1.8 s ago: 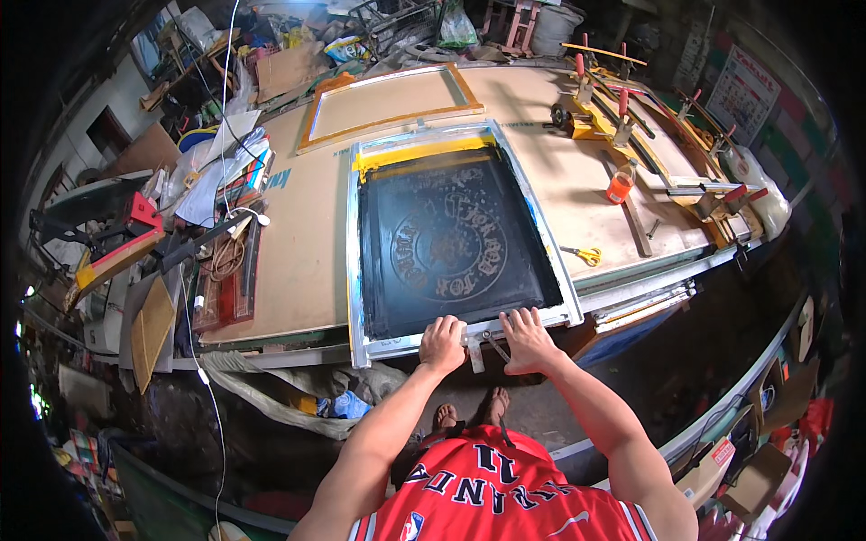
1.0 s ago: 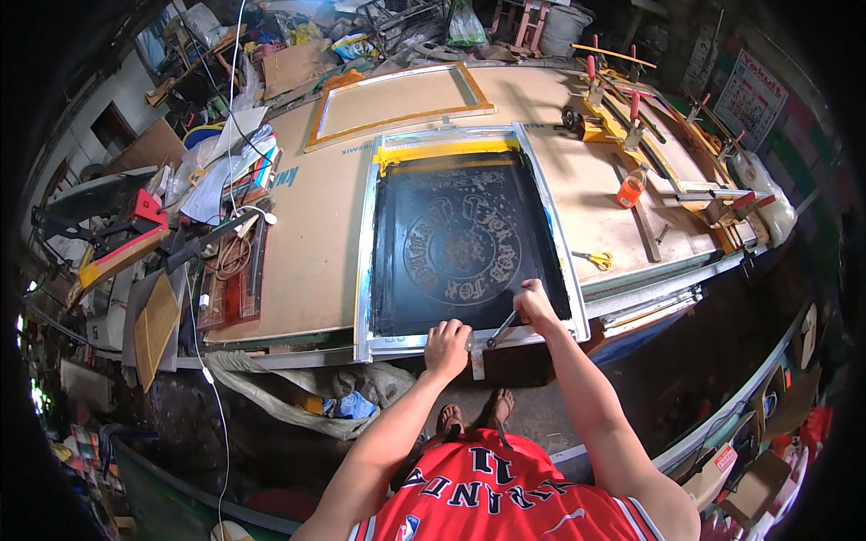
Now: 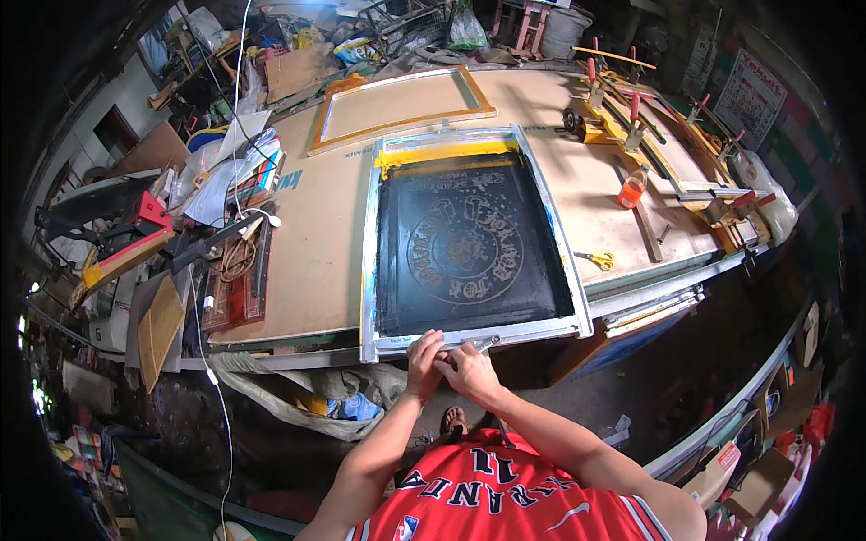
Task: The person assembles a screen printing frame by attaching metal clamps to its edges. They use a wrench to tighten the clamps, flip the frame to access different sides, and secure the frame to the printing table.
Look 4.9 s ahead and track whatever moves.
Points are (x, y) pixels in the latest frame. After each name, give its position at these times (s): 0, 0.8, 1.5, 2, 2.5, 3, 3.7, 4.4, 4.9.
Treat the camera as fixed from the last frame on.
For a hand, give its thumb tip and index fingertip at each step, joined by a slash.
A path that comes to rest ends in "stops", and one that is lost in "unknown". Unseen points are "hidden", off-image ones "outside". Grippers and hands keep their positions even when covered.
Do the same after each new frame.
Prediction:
steel wrench: (460, 353) (519, 330) (510, 320) (519, 307) (483, 319) (478, 320) (475, 316) (469, 307) (462, 312)
left hand: (444, 353)/(443, 342) (454, 347)/(457, 329) (453, 349)/(459, 331) (457, 350)/(461, 330) (462, 353)/(460, 333) (470, 356)/(461, 340) (484, 333)/(464, 322) (479, 323)/(463, 309) (473, 322)/(457, 305)
right hand: (444, 368)/(454, 362) (539, 325)/(528, 320) (519, 294)/(517, 289) (515, 283)/(511, 279) (489, 295)/(492, 289) (477, 284)/(476, 286) (470, 273)/(476, 288) (459, 273)/(469, 284) (446, 277)/(454, 288)

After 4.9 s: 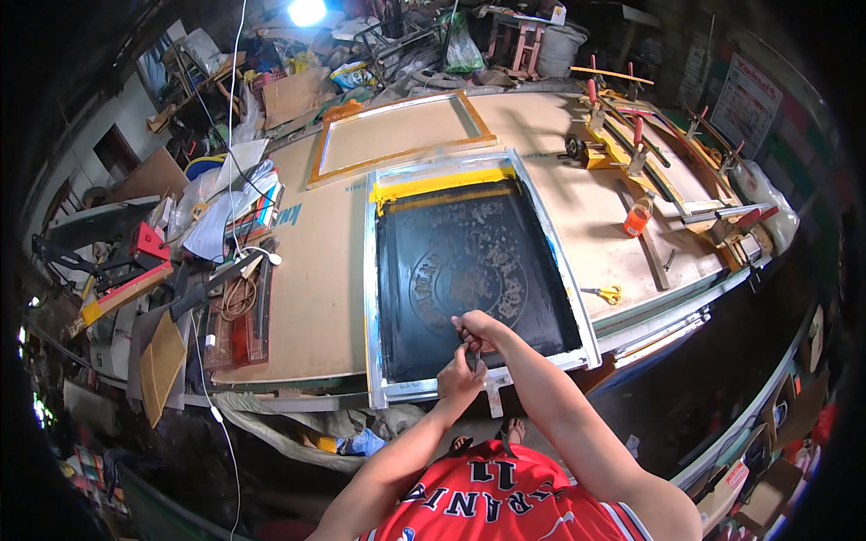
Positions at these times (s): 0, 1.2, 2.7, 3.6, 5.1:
steel wrench: (470, 352) (472, 353) (471, 356) (504, 396) (487, 306)
left hand: (481, 364)/(464, 346) (477, 400)/(483, 370) (450, 393)/(453, 384) (472, 396)/(476, 384) (471, 391)/(472, 369)
right hand: (452, 317)/(461, 328) (530, 276)/(513, 283) (457, 339)/(457, 333) (520, 400)/(514, 396) (485, 399)/(503, 392)

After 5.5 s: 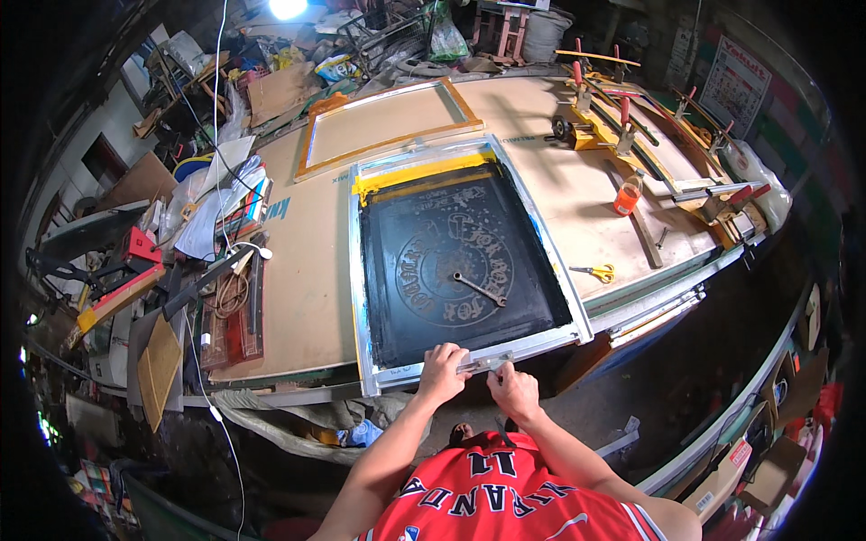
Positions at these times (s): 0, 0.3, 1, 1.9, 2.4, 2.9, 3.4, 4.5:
small metal T-shaped clamp: (495, 365) (533, 355) (560, 349) (561, 345) (560, 344) (559, 343) (558, 344) (576, 348)
left hand: (469, 375)/(467, 353) (469, 375)/(466, 353) (539, 356)/(536, 334) (544, 355)/(543, 341) stops
right hand: (491, 375)/(503, 374) (530, 363)/(542, 365) (553, 357)/(566, 356) (558, 352)/(553, 359) (555, 354)/(550, 361) (558, 351)/(553, 358) stops

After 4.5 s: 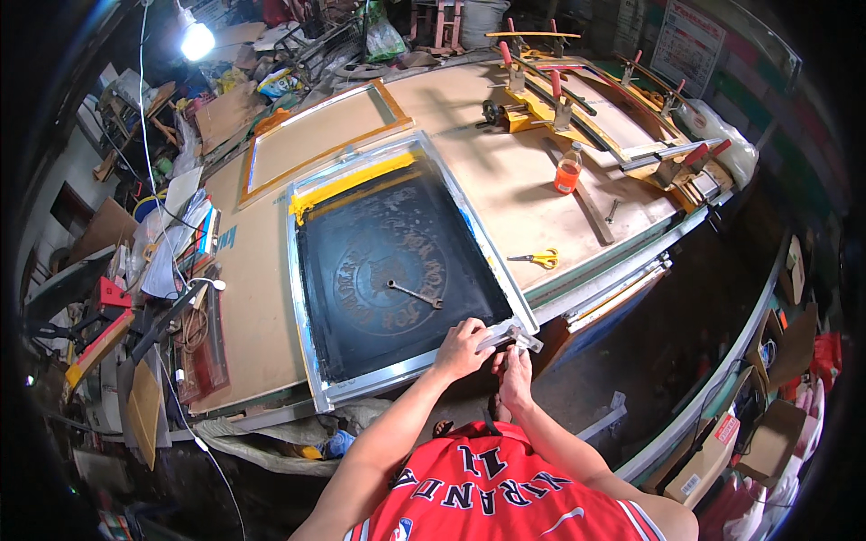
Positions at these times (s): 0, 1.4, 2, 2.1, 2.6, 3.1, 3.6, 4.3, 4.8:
aluminum screen printing frame: (394, 268) (387, 266) (387, 266) (387, 266) (397, 262) (397, 267) (397, 272) (380, 209) (380, 193)
steel wrench: (415, 293) (415, 293) (415, 293) (412, 293) (411, 286) (491, 237) (498, 235) (486, 249) (486, 249)
small metal T-shaped clamp: (522, 341) (554, 225) (563, 218) stops
left hand: (490, 348)/(489, 334) (501, 319)/(498, 318) (429, 315)/(429, 311) (415, 315)/(415, 312) (326, 320)/(304, 320) (325, 317)/(308, 325) (312, 319)/(306, 321) (354, 276)/(362, 297) (385, 300)/(401, 305)
right hand: (512, 346)/(505, 349) (551, 238)/(550, 226) (459, 291)/(460, 283) (437, 305)/(439, 291) (441, 299)/(434, 290) (507, 260)/(509, 246) (496, 235)/(510, 234) (453, 241)/(459, 236) (431, 249)/(449, 239)

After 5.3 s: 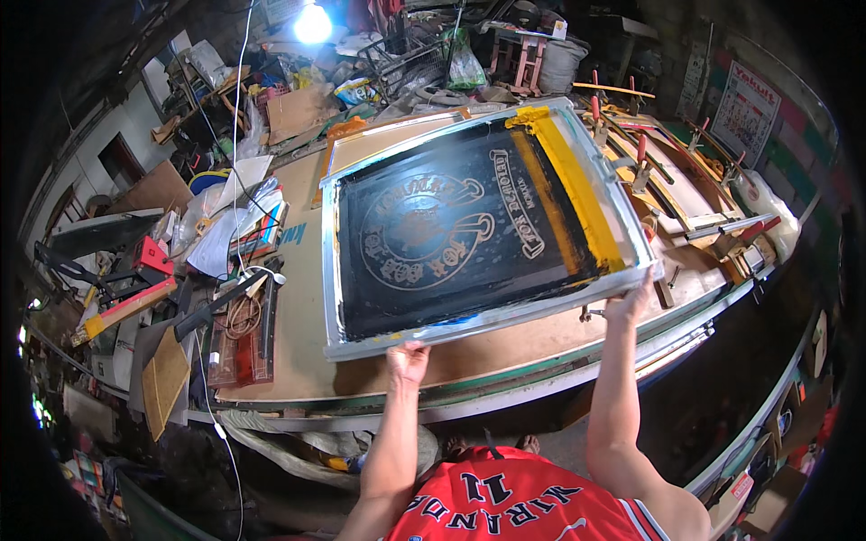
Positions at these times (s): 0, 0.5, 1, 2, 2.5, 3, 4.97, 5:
aluminum screen printing frame: (474, 226) (466, 261) (482, 276) (486, 291) (459, 289) (459, 288) (457, 301) (457, 301)
steel wrench: (585, 314) (585, 314) (585, 314) (585, 314) (585, 314) (585, 314) (508, 414) (509, 413)
left hand: (414, 342)/(408, 328) (361, 336)/(356, 326) (399, 321)/(396, 319) (405, 326)/(400, 324) (387, 344)/(378, 328) (527, 387)/(522, 365) (496, 397)/(500, 389) (496, 396)/(500, 389)
right hand: (649, 265)/(631, 257) (591, 337)/(597, 333) (566, 384)/(574, 377) (488, 414)/(487, 413) (410, 418)/(413, 417) (536, 369)/(538, 380) (511, 415)/(517, 422) (510, 415)/(516, 422)

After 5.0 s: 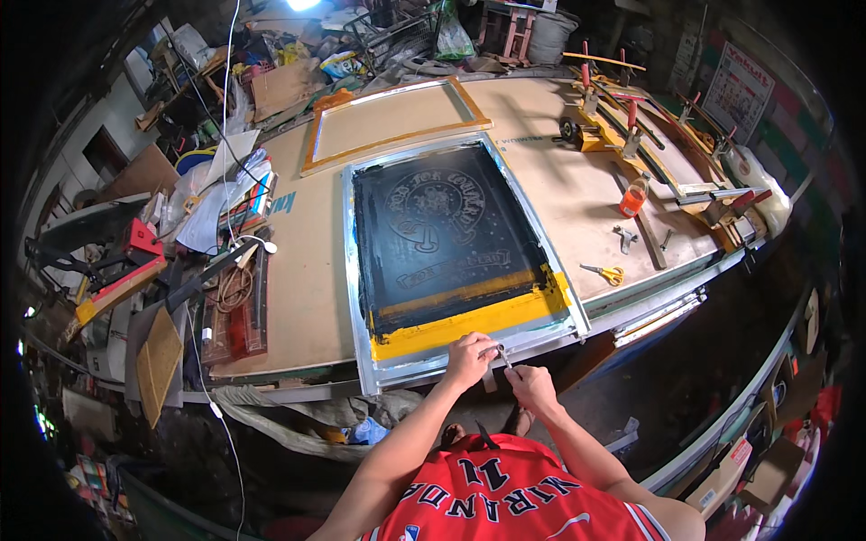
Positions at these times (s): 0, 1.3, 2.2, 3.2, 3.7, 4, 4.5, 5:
steel wrench: (509, 362) (508, 361) (527, 350) (481, 338) (483, 368) (510, 373) (534, 389) (487, 427)
left hand: (493, 351)/(496, 343) (493, 361)/(495, 332) (514, 361)/(506, 332) (468, 316)/(456, 303) (470, 378)/(466, 385) (517, 405)/(528, 394) (462, 413)/(476, 403) (421, 373)/(426, 368)
right hand: (508, 370)/(514, 377) (508, 370)/(516, 371) (528, 350)/(517, 326) (512, 316)/(521, 307) (530, 313)/(532, 312) (511, 372)/(520, 373) (537, 381)/(530, 377) (505, 403)/(500, 402)

